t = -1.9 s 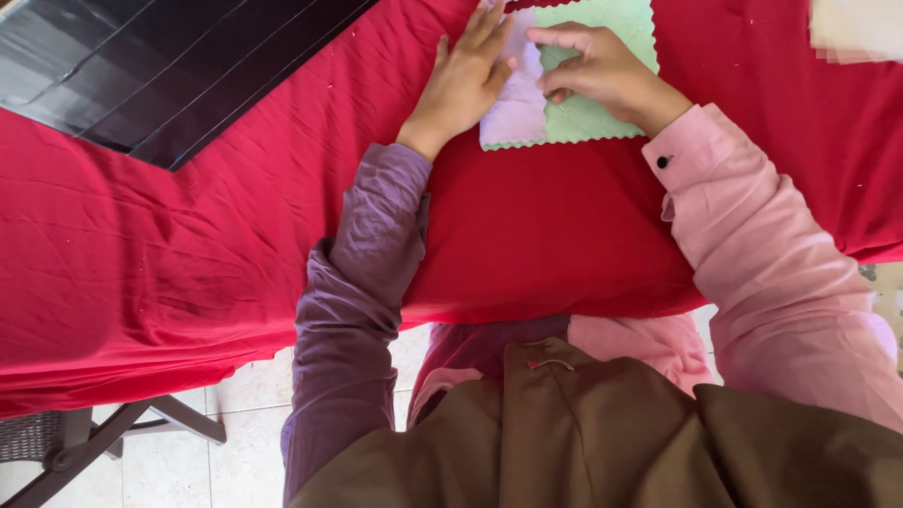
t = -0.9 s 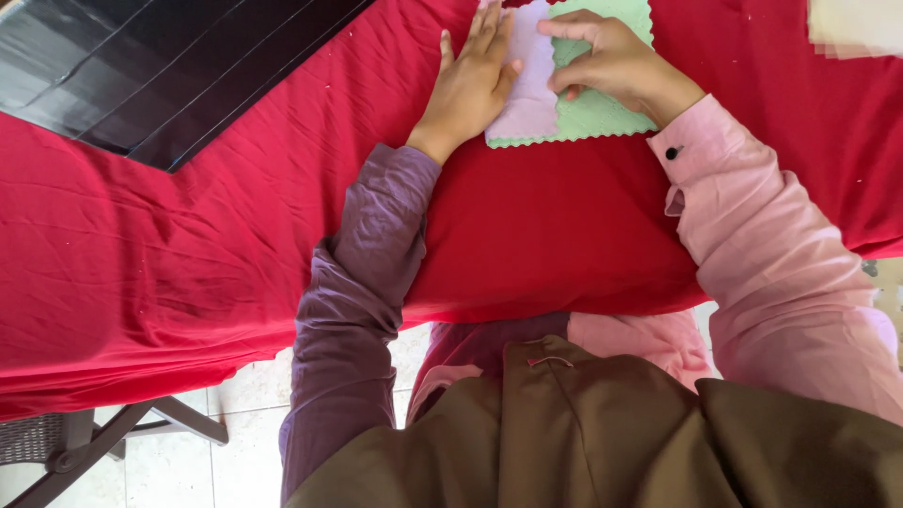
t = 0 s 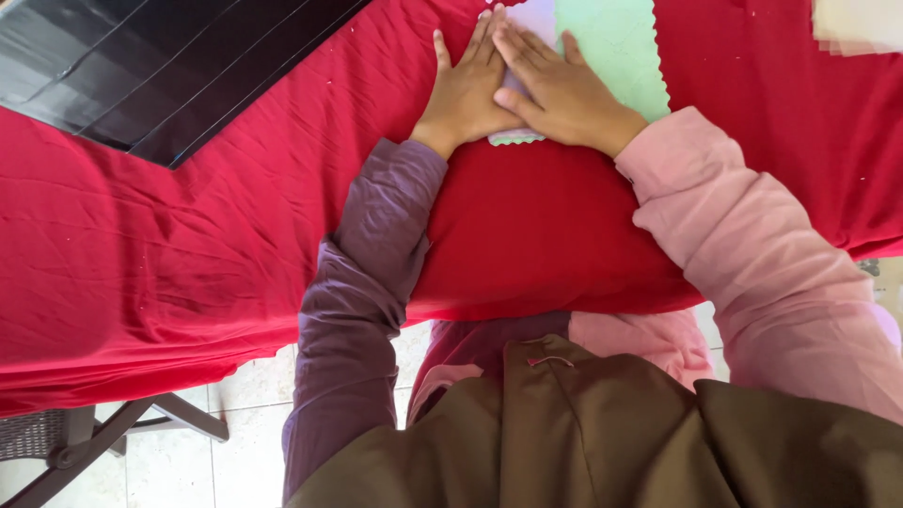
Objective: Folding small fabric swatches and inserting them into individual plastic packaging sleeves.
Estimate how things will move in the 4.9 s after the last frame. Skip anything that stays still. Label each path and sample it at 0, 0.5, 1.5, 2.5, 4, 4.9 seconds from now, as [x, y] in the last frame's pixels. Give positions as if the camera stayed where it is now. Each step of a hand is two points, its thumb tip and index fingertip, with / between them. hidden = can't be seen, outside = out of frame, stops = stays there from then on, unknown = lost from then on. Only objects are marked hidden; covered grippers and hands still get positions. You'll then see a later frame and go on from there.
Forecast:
lavender and mint green fabric swatch: [571, 68] [570, 70] [571, 70] [571, 72] [571, 70] [550, 73]
left hand: [544, 113]/[509, 16] [553, 100]/[510, 19] [503, 29]/outside [468, 14]/outside [541, 76]/[527, 25] [528, 45]/[533, 7]
right hand: [495, 91]/[497, 30] [552, 40]/[562, 0] [499, 115]/[488, 55] [499, 93]/[497, 39] [663, 38]/[671, 75] [597, 58]/[614, 38]

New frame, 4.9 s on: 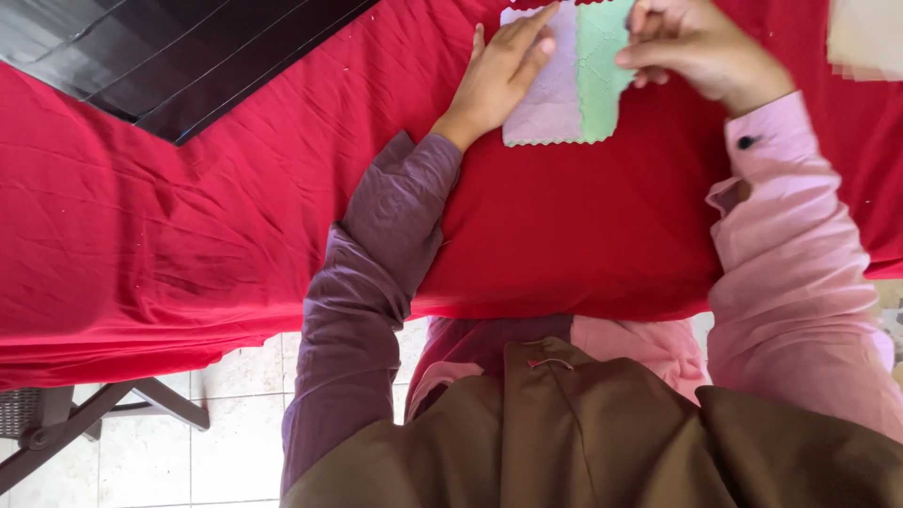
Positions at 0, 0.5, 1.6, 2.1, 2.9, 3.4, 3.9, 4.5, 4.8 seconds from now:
lavender and mint green fabric swatch: [567, 73] [553, 72] stops
left hand: [550, 43]/[556, 5] [529, 21]/[548, 12] [501, 6]/[515, 27] [530, 45]/[532, 6] [575, 77]/[546, 5] [542, 52]/outside [554, 76]/[555, 34] [552, 80]/[539, 25] [569, 123]/[538, 21]
right hand: [616, 61]/[635, 42] [535, 97]/[529, 98] [516, 128]/[516, 139] [552, 81]/[545, 94] [570, 59]/outside [544, 79]/outside [543, 81]/[546, 5] [540, 78]/[576, 5] [562, 52]/outside

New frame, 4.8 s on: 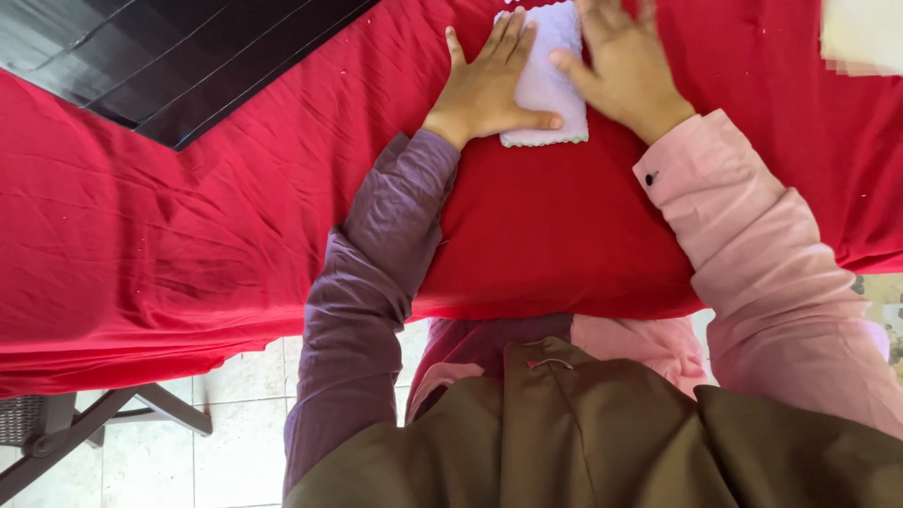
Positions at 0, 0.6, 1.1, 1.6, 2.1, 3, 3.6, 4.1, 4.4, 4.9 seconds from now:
lavender and mint green fabric swatch: [543, 75] [542, 76] [546, 110] [545, 65] [538, 65] [543, 60] [537, 49] [525, 55] stops
left hand: [562, 124]/[530, 23] [545, 58]/outside [521, 34]/outside [504, 24]/outside [541, 68]/[509, 15] [527, 73]/[522, 65] [494, 12]/outside [534, 72]/[537, 28] [529, 67]/[508, 14] [455, 24]/outside
right hand: [554, 53]/outside [534, 83]/[582, 79] [559, 106]/[564, 73] [602, 14]/[611, 11] [539, 74]/[556, 17] [553, 101]/[550, 63] outside/[621, 19] [523, 89]/[529, 26] [525, 94]/[558, 17] [535, 96]/[565, 17]

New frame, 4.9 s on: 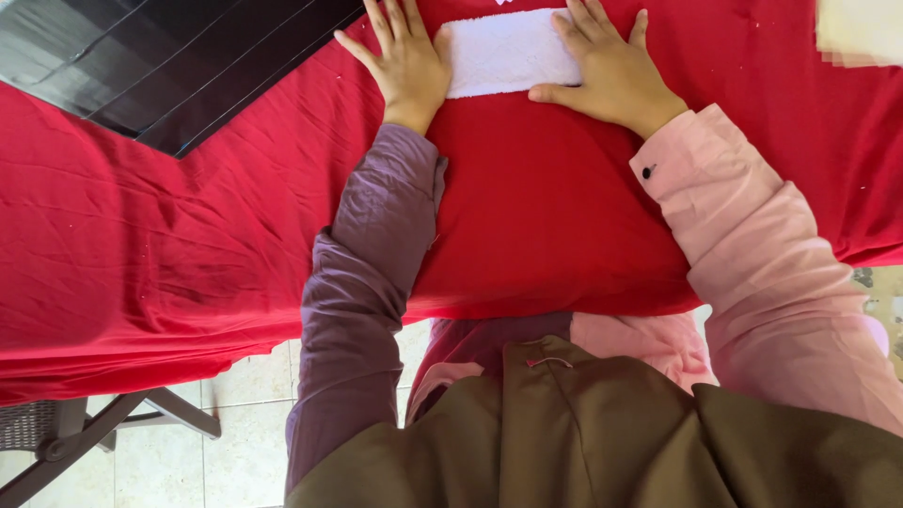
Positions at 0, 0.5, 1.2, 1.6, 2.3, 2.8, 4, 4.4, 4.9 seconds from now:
left hand: [448, 24]/outside [499, 74]/[520, 37] [485, 37]/outside [519, 70]/[526, 25] [484, 84]/[487, 71] [466, 64]/[468, 72] [476, 86]/[452, 20] [474, 63]/[449, 17] [454, 47]/[443, 50]
right hand: [528, 92]/[557, 13] [546, 52]/[547, 41] [587, 14]/[614, 4] [528, 79]/[525, 24] [560, 72]/[571, 64] [575, 60]/[573, 67] [453, 68]/[470, 31] [560, 26]/outside [566, 25]/[588, 33]

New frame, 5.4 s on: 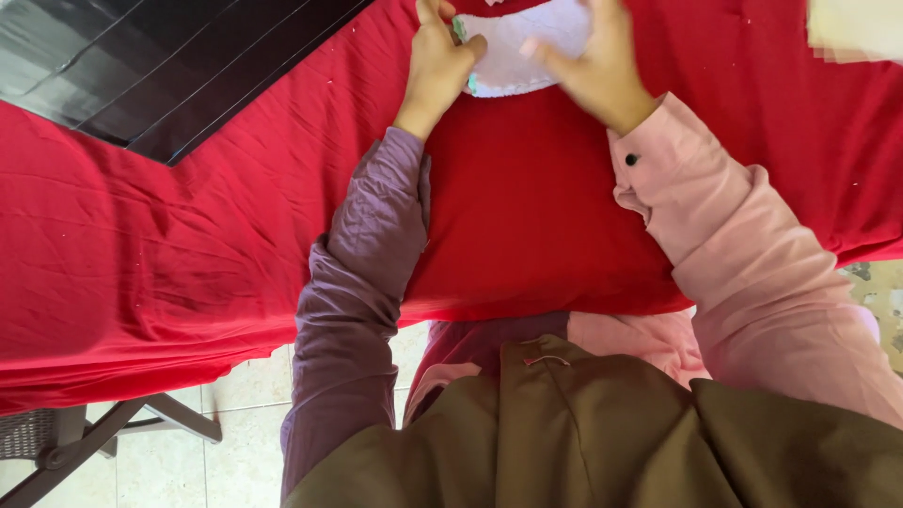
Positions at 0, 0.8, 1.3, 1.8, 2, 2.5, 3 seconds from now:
lavender and mint green fabric swatch: [519, 51] [552, 34] [561, 30] [553, 26] [564, 25] [550, 33] [551, 26]
left hand: [476, 45]/[455, 18] [527, 39]/[524, 9] [562, 73]/[555, 14] [555, 84]/[559, 28] [565, 81]/[558, 25] [548, 90]/[534, 15] [533, 52]/[532, 11]
right hand: [522, 38]/outside [545, 19]/outside [582, 9]/outside [528, 40]/[524, 33] [516, 51]/outside [525, 70]/outside [543, 64]/[536, 46]

